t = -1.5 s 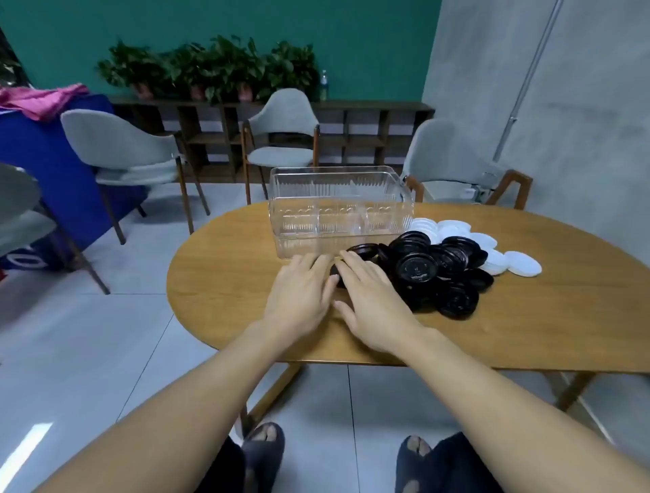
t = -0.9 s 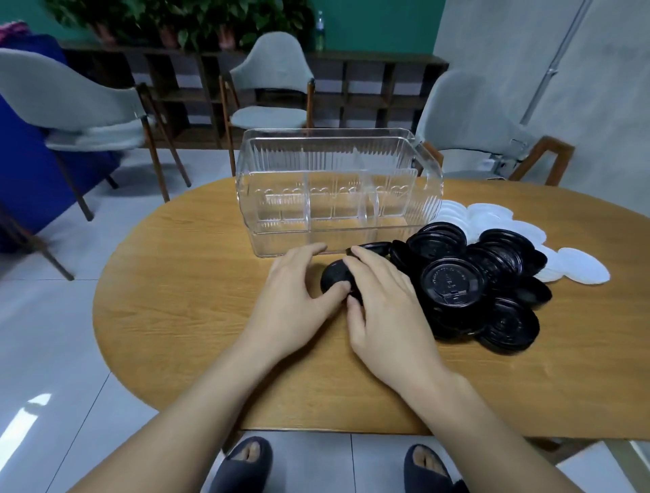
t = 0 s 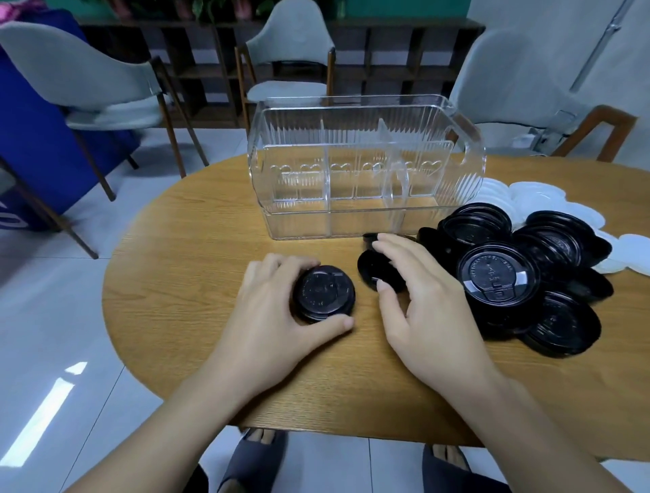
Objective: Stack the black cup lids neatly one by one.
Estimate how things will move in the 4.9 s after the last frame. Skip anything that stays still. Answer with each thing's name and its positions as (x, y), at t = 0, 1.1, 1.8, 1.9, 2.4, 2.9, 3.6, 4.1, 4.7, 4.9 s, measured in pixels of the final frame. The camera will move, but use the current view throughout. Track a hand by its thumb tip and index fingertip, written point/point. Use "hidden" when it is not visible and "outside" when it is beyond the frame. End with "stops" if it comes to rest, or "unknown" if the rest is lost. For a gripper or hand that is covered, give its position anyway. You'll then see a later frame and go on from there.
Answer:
black cup lid: (324, 292) (312, 306) (312, 306) (312, 306) (305, 311) hidden hidden hidden hidden hidden
black cup lid: (381, 268) (343, 249) (327, 282) (330, 281) (325, 300) (315, 307) (316, 310) (315, 305) (316, 313) (316, 313)
black cup lid: (378, 242) (378, 242) (378, 242) (378, 242) (378, 242) (378, 242) (378, 242) (366, 256) (354, 246) (346, 238)
left hand: (354, 323)/(321, 266) (358, 301)/(324, 231) (348, 312)/(323, 252) (351, 330)/(319, 250) (331, 339)/(317, 282) (330, 346)/(316, 274) (335, 360)/(317, 270) (346, 333)/(328, 277) (344, 314)/(321, 256) (343, 292)/(312, 221)
right hand: (386, 284)/(379, 243) (372, 257)/(359, 269) (320, 307)/(341, 245) (324, 302)/(343, 247) (321, 318)/(332, 276) (315, 327)/(324, 285) (310, 332)/(324, 287) (367, 289)/(370, 265) (372, 263)/(367, 267) (378, 252)/(364, 257)

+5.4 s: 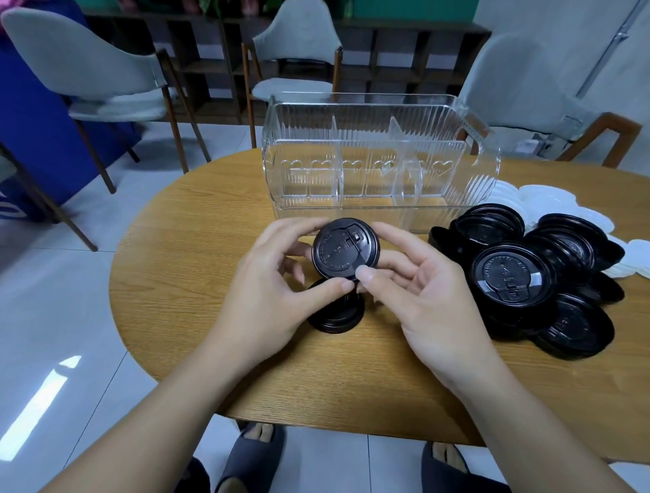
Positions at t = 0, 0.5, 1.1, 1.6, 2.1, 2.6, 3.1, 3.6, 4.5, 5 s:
black cup lid: (345, 249) (335, 275) (333, 294) (330, 302) (332, 301) (368, 300) (383, 310) stops
black cup lid: (510, 276) (510, 276) (510, 276) (510, 276) (510, 276) (510, 276) (515, 282) (506, 276) (473, 261) (440, 268)
left hand: (344, 283)/(328, 224) (326, 302)/(329, 246) (340, 339)/(316, 224) (334, 348)/(327, 250) (334, 335)/(332, 269) (376, 324)/(359, 263) (420, 327)/(397, 265) (431, 327)/(409, 266) (387, 335)/(381, 274) (409, 334)/(376, 263)
right hand: (365, 275)/(374, 228) (341, 307)/(349, 245) (329, 318)/(339, 261) (331, 314)/(338, 268) (328, 312)/(338, 267) (375, 297)/(379, 259) (460, 290)/(480, 270) (466, 293)/(488, 289) (450, 284)/(472, 279) (432, 296)/(445, 290)

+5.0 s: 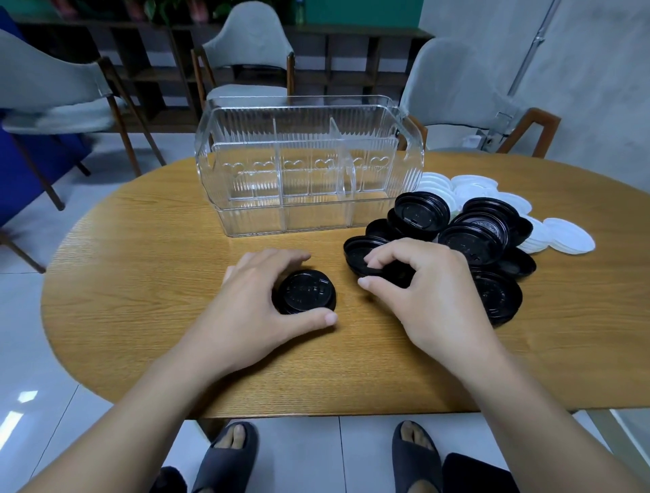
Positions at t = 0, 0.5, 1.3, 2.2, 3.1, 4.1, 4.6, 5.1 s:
black cup lid: (370, 255) (348, 261) (311, 259) (290, 271) (274, 288) (280, 289) stops
black cup lid: hidden (332, 273) (332, 273) (332, 273) (332, 273) (343, 270) (322, 236) (306, 246)
left hand: (338, 317)/(313, 255) (334, 277)/(337, 264) (289, 252)/(293, 243) (305, 321)/(291, 275) (292, 326)/(276, 242) (313, 309)/(295, 258) (315, 297)/(295, 239) (309, 296)/(290, 209)
right hand: (363, 282)/(373, 274) (355, 283)/(362, 271) (314, 293)/(329, 224) (294, 294)/(307, 250) (278, 307)/(288, 258) (329, 295)/(345, 278) (349, 240)/(345, 247) (346, 239)/(333, 246)

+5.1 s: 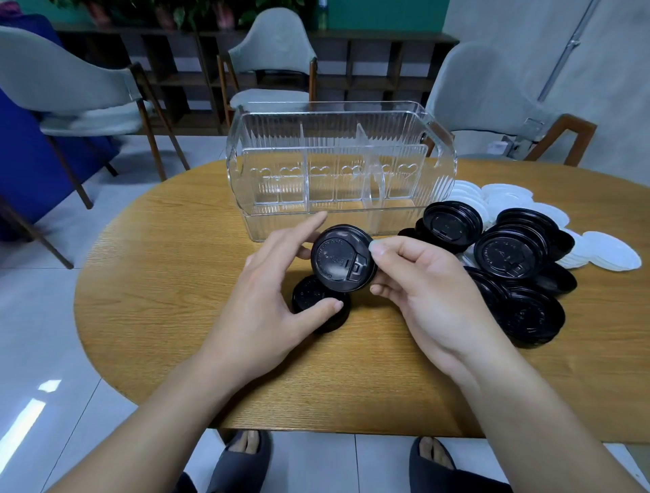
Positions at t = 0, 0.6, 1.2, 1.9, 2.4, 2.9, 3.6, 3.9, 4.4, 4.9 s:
black cup lid: (343, 258) (323, 267) (319, 274) (317, 296) (318, 298) (322, 298) (368, 297) (362, 297) stops
black cup lid: (452, 223) (452, 223) (452, 223) (452, 223) (452, 223) (452, 223) (452, 223) (452, 223) (448, 221) (427, 240)
left hand: (338, 306)/(322, 217) (327, 297)/(312, 242) (325, 307)/(310, 244) (330, 335)/(303, 235) (327, 335)/(302, 240) (340, 340)/(320, 264) (380, 337)/(358, 270) (378, 337)/(352, 260) (375, 330)/(350, 265) (373, 323)/(346, 261)
right hand: (378, 250)/(364, 257) (339, 290)/(341, 240) (324, 297)/(334, 246) (314, 317)/(325, 269) (316, 320)/(322, 268) (313, 319)/(333, 278) (360, 312)/(368, 278) (396, 282)/(404, 263) (437, 241)/(443, 247) (421, 256)/(424, 261)

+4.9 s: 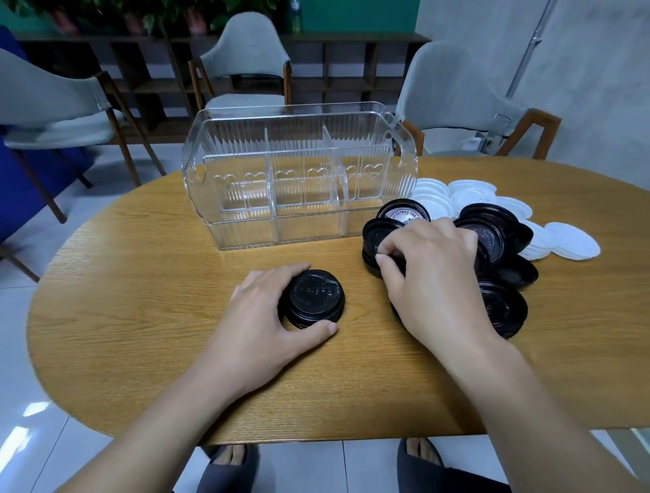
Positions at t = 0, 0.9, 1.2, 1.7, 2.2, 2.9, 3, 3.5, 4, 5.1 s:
black cup lid: (388, 240) (309, 258) (301, 270) (303, 286) (300, 295) (297, 298) (298, 299) (296, 299) stops
black cup lid: (403, 215) (403, 215) (403, 215) (403, 215) (403, 215) (403, 215) (403, 215) (403, 215) (396, 224) (375, 244)
left hand: (336, 327)/(310, 265) (324, 306)/(292, 227) (315, 306)/(297, 247) (321, 343)/(287, 236) (312, 335)/(284, 243) (314, 326)/(282, 242) (313, 328)/(283, 242) (309, 334)/(299, 266) (324, 327)/(303, 265) (324, 329)/(304, 262)
right hand: (383, 256)/(385, 261) (353, 252)/(338, 244) (309, 299)/(317, 229) (301, 308)/(311, 256) (299, 318)/(308, 268) (297, 319)/(306, 265) (296, 318)/(307, 263) (290, 317)/(312, 262) (373, 254)/(385, 237) (356, 269)/(386, 269)

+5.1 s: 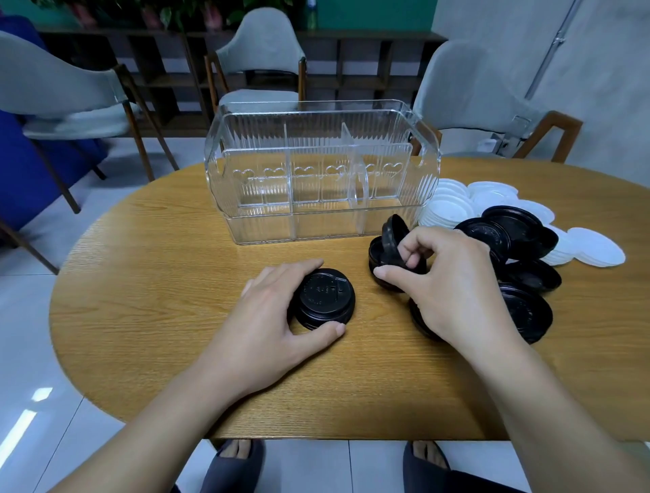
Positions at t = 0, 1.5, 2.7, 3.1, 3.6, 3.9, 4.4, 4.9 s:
black cup lid: (399, 243) (328, 263) (324, 292) stops
black cup lid: (386, 258) (386, 258) (386, 258) (386, 258) (386, 258) (394, 256) (387, 260) (361, 250)
left hand: (345, 327)/(323, 259) (317, 309)/(311, 229) (333, 332)/(293, 229) (331, 334)/(304, 242) (341, 332)/(319, 262) (340, 330)/(314, 249) (344, 333)/(316, 249) (344, 309)/(315, 225)
right hand: (377, 268)/(408, 269) (329, 299)/(343, 235) (320, 314)/(330, 250) (317, 315)/(330, 250) (354, 286)/(360, 251) (376, 283)/(384, 275) (372, 285)/(392, 285) (366, 262)/(372, 254)

